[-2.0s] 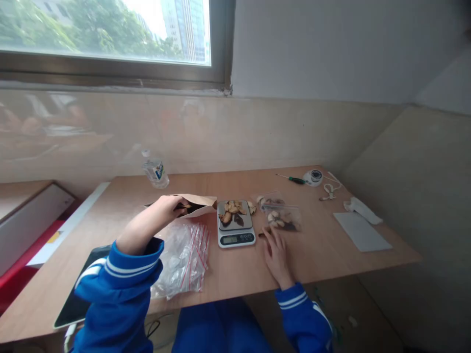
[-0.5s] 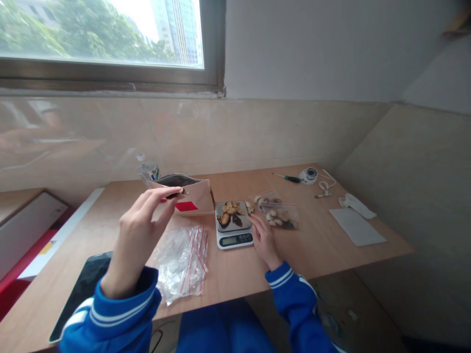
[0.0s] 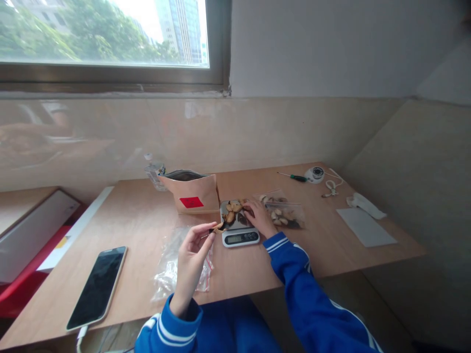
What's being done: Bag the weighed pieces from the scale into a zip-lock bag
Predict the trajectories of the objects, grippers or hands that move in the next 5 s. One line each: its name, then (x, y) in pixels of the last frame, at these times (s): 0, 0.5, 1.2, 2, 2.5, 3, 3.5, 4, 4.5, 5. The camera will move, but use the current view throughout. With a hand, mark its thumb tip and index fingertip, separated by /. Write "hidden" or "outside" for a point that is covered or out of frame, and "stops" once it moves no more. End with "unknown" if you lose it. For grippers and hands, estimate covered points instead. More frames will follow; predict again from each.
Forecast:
clear zip-lock bag: hidden hidden hidden hidden hidden hidden hidden (192, 256) (204, 257) (223, 268)
small dark-edged dried slice: (219, 227) (223, 236) (226, 245) (220, 245) (232, 228) (233, 221) hidden hidden hidden hidden
flat black dried piece: (244, 209) (270, 221) (298, 239) stops
left hand: (214, 235)/(213, 226) (217, 245)/(215, 238) (221, 250)/(219, 246) (215, 250)/(215, 245) (230, 231)/(232, 227) (235, 226)/(238, 223) (196, 262)/(197, 254) (192, 255)/(192, 259) (211, 267)/(215, 258) (219, 273)/(221, 271)
right hand: (247, 211)/(243, 206) (278, 221)/(275, 218) (271, 228)/(267, 225) (274, 219)/(270, 211) (278, 219)/(275, 210) (278, 219)/(275, 210) (278, 219)/(275, 211) (282, 220)/(277, 212) (216, 261)/(206, 251) (221, 265)/(226, 269)

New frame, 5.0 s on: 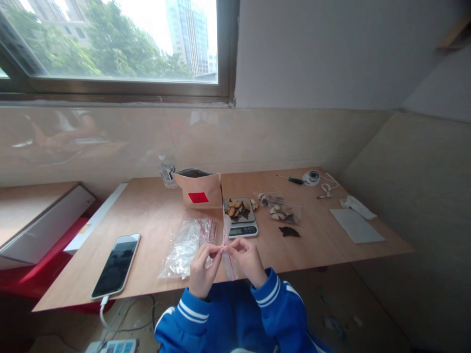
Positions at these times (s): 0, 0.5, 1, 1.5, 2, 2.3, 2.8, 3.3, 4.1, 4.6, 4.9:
clear zip-lock bag: (225, 249) (215, 249) (218, 246) (223, 236) (220, 240) (221, 240) (219, 242) (221, 243) (215, 246) (212, 249) (212, 249)
left hand: (222, 252)/(223, 252) (206, 239)/(206, 246) (211, 240)/(211, 242) (219, 234)/(218, 236) (217, 238)/(215, 240) (218, 238)/(216, 240) (217, 239)/(215, 240) (219, 239)/(218, 242) (211, 241)/(210, 243) (206, 244)/(206, 246) (206, 243)/(205, 246)
right hand: (223, 245)/(227, 251) (250, 218)/(246, 213) (248, 214)/(245, 209) (251, 208)/(247, 207) (246, 215)/(243, 207) (252, 213)/(247, 212) (237, 215)/(237, 207) (240, 213)/(243, 204) (238, 208)/(237, 200) (233, 211)/(231, 199) (237, 208)/(238, 203)

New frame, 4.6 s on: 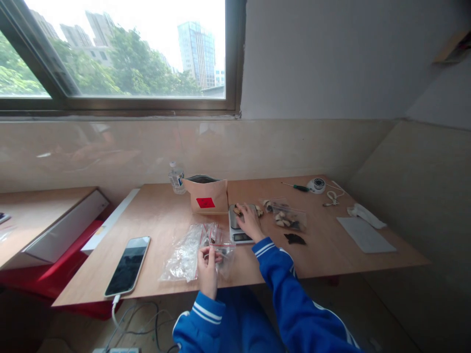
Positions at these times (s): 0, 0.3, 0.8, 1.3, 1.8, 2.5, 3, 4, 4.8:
clear zip-lock bag: (219, 252) (219, 253) (218, 252) (225, 251) (243, 244) (248, 249) (248, 246) (247, 245) (250, 248)
bunch of tan dried slices: (239, 211) (245, 214) (218, 243) (224, 243) (241, 243) (245, 250) (246, 247) (246, 248) (249, 250)
left hand: (213, 247)/(213, 250) (213, 247)/(212, 250) (213, 248)/(211, 251) (214, 251)/(215, 249) (223, 242)/(219, 234) (230, 234)/(231, 237) (231, 235)/(231, 236) (228, 237)/(228, 237) (236, 239)/(234, 239)
right hand: (239, 216)/(238, 205) (243, 213)/(244, 209) (238, 223)/(235, 227) (230, 252)/(235, 235) (260, 236)/(253, 237) (267, 238)/(260, 239) (265, 233)/(261, 232) (268, 236)/(265, 235) (266, 237)/(265, 236)

